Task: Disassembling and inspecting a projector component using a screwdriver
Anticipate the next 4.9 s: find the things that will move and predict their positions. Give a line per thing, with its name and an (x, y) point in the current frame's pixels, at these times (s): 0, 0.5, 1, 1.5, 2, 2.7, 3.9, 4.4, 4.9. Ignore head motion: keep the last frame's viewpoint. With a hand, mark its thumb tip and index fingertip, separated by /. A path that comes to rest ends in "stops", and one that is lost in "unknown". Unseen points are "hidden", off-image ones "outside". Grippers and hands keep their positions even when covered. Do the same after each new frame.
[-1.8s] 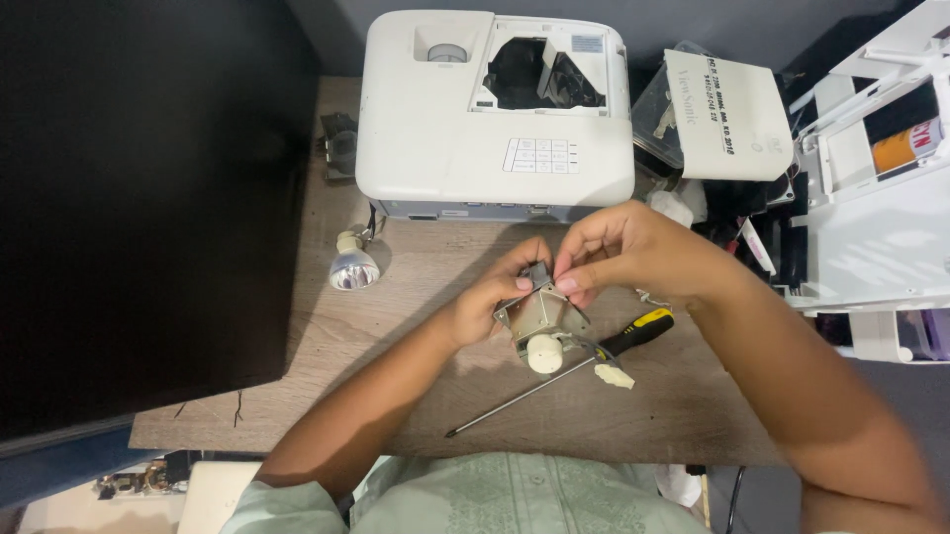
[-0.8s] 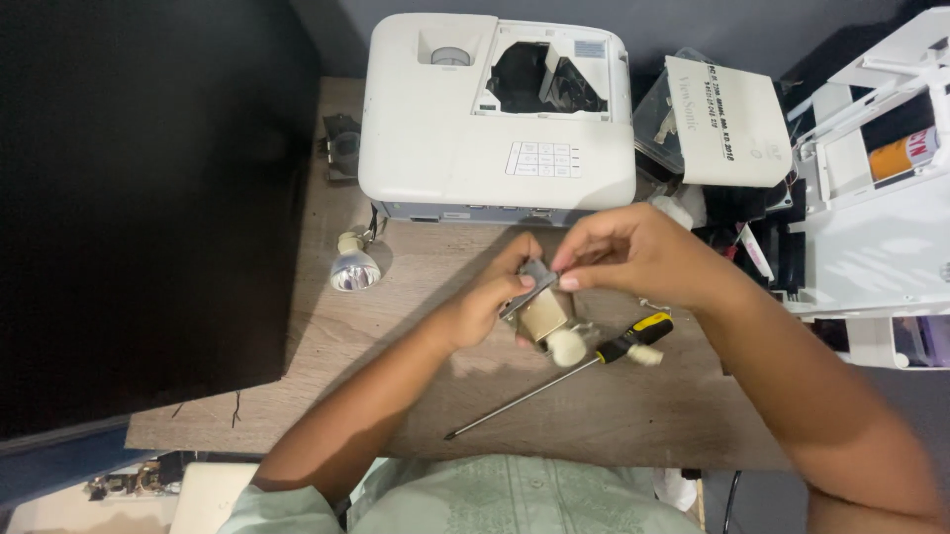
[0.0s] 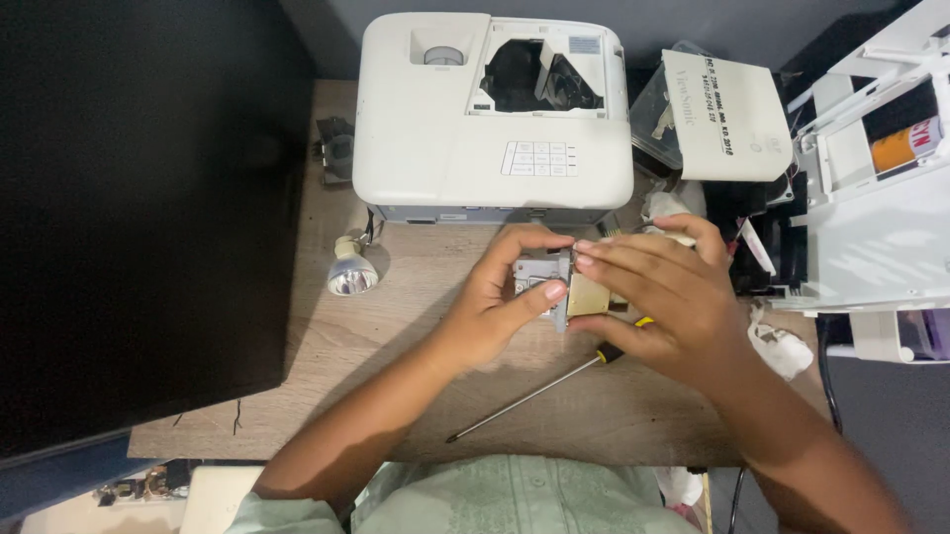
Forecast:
projector lamp module with cable: (576, 292) (578, 294) (573, 295) (557, 300) stops
left hand: (559, 287)/(563, 241) (559, 287)/(566, 249) (551, 283)/(563, 244) (542, 281)/(549, 256) stops
right hand: (561, 325)/(581, 268) (563, 325)/(583, 276) (556, 321)/(576, 279) (541, 323)/(559, 281) (547, 326)/(560, 279) (554, 324)/(556, 281) (544, 317)/(557, 289) (545, 314)/(561, 292) (542, 309)/(560, 289)

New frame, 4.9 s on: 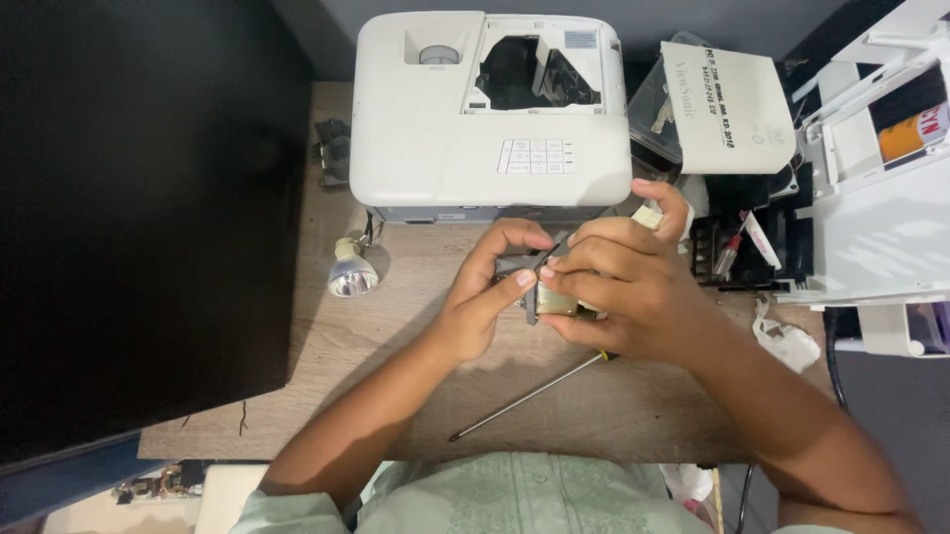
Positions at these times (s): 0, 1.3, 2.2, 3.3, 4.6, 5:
projector lamp module with cable: (552, 294) (549, 306) (548, 324) (501, 254) (515, 311) (526, 304)
left hand: (528, 275)/(543, 247) (529, 284)/(542, 261) (529, 294)/(535, 272) (488, 253)/(501, 207) (525, 296)/(521, 251) (532, 287)/(516, 249)
right hand: (535, 307)/(552, 287) (517, 349)/(558, 283) (550, 358)/(540, 301) (587, 267)/(588, 228) (526, 277)/(523, 271) (536, 271)/(529, 261)

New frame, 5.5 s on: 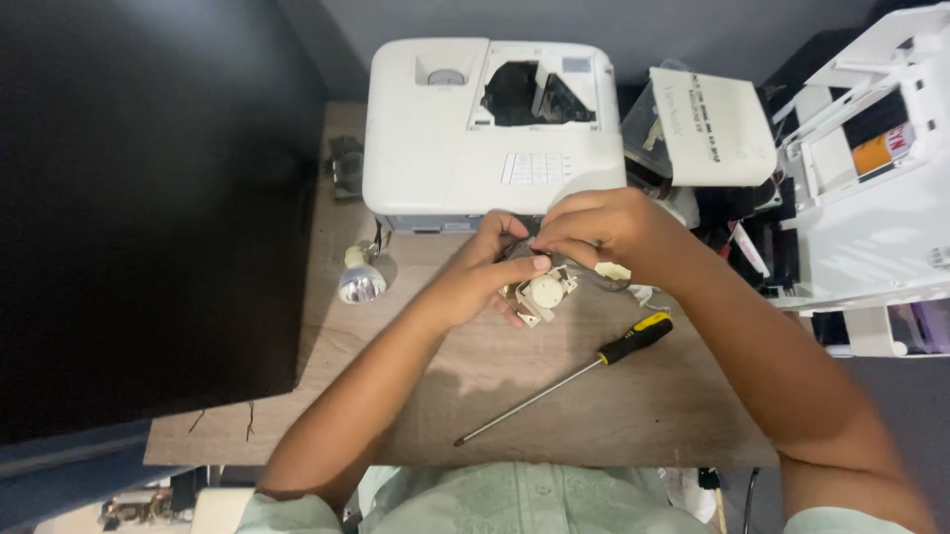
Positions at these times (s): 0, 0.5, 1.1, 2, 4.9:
projector lamp module with cable: (537, 280) (543, 222) (545, 212) (557, 228) (527, 318)
left hand: (547, 262)/(527, 232) (559, 224)/(534, 178) (562, 224)/(538, 176) (575, 217)/(573, 189) (535, 303)/(545, 281)
right hand: (550, 243)/(537, 250) (562, 191)/(563, 188) (566, 188)/(565, 182) (565, 193)/(564, 175) unknown

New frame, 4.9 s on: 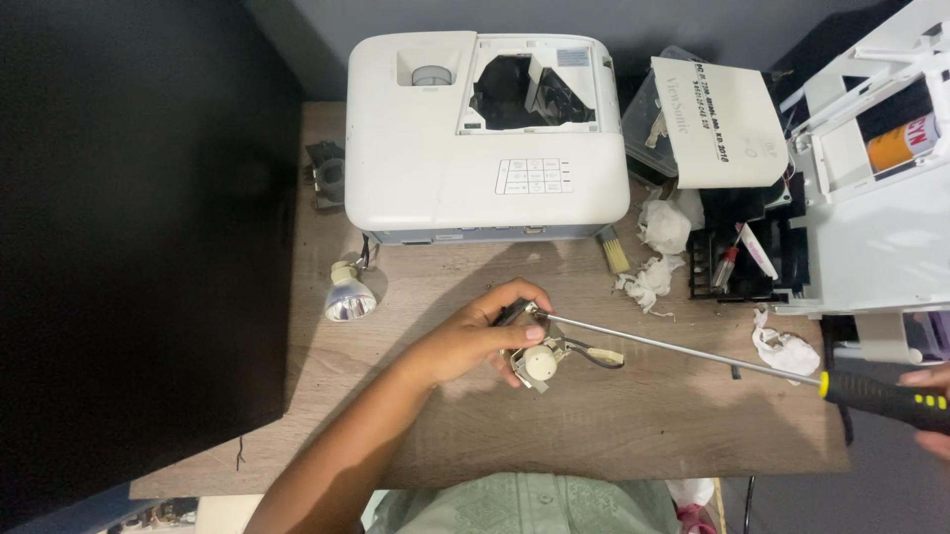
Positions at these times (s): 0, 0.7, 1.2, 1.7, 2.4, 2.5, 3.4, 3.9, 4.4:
projector lamp module with cable: (534, 349) (537, 340) (539, 332) (525, 309) (523, 304) (523, 306) (519, 301) stops
long black and yellow screwdriver: hidden (770, 368) (677, 313) (663, 297) (646, 285) (641, 279) (654, 292) (657, 294) (678, 321)
left hand: (542, 334)/(551, 305) (552, 335)/(551, 310) (545, 318)/(546, 297) (529, 296)/(528, 274) (526, 293)/(521, 272) (526, 293)/(521, 271) (522, 289)/(514, 267) (521, 289)/(515, 272) (488, 275)/(515, 267)

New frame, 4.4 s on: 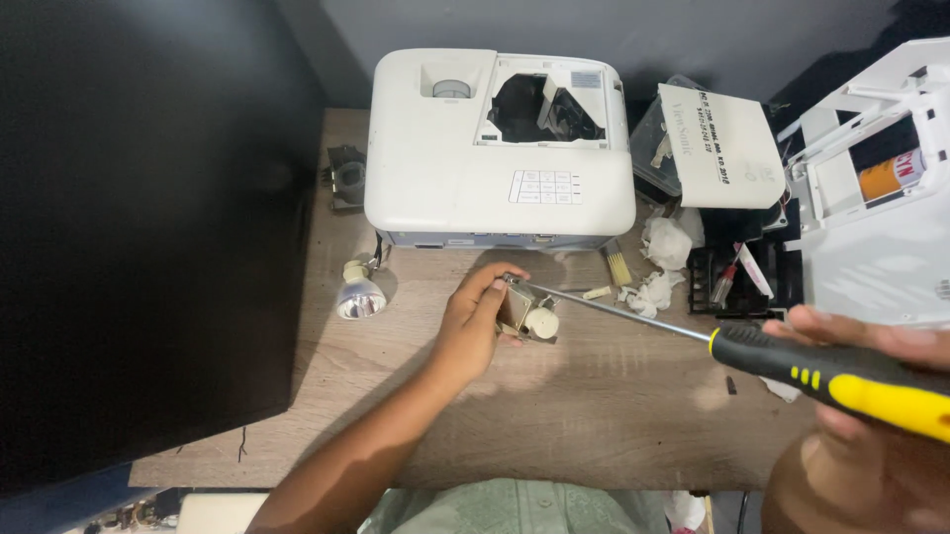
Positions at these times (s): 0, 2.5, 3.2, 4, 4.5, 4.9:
long black and yellow screwdriver: (689, 335) (768, 319) (753, 333) (753, 353) stops
left hand: (502, 285)/(528, 278) (524, 319)/(533, 279) (533, 323)/(536, 307) (534, 322)/(526, 307) (528, 320)/(522, 306) (526, 317)/(520, 304)
right hand: (855, 417)/(839, 324) (872, 351)/(894, 301) (804, 367)/(822, 321) (789, 393)/(807, 349) (786, 396)/(811, 362) (802, 376)/(817, 345)

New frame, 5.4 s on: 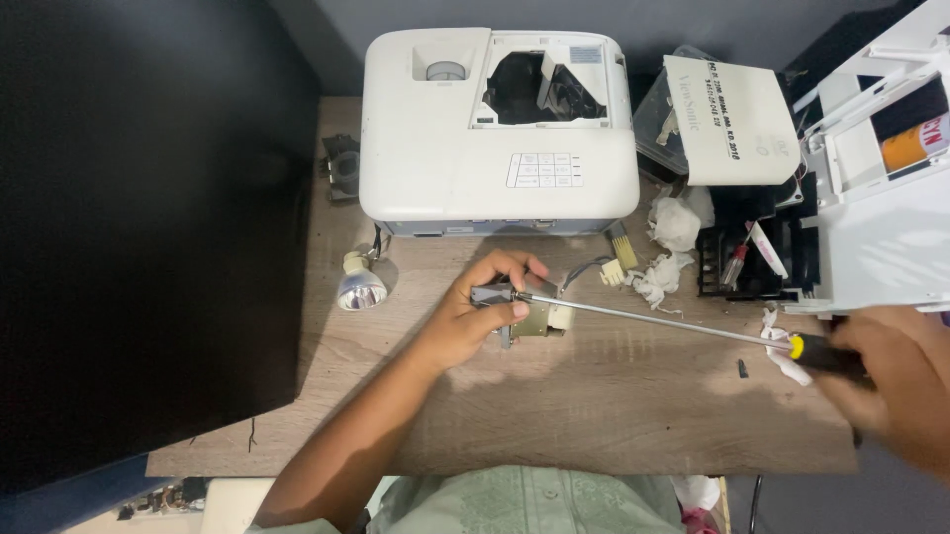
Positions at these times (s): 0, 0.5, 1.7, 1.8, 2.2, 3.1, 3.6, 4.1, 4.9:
projector lamp module with cable: (527, 309) (524, 306) (530, 312) (527, 312) (522, 302) (516, 310) (523, 335) (519, 351) (508, 360)
long black and yellow screwdriver: (753, 340) (747, 346) (745, 348) (737, 339) (716, 341) (638, 348) (602, 335) stops
left hand: (525, 307)/(518, 292) (523, 303)/(515, 289) (535, 318)/(527, 300) (529, 313)/(523, 294) (524, 307)/(518, 291) (501, 288)/(520, 265) (518, 283)/(547, 285) (524, 297)/(541, 299) (524, 308)/(545, 313)
right hand: (797, 375)/(831, 356) (769, 390)/(806, 341) (778, 373)/(775, 373) (772, 358)/(762, 340) (748, 363)/(758, 377) (648, 373)/(650, 355) (588, 307)/(578, 288) (543, 314)/(541, 299) (534, 317)/(529, 323)

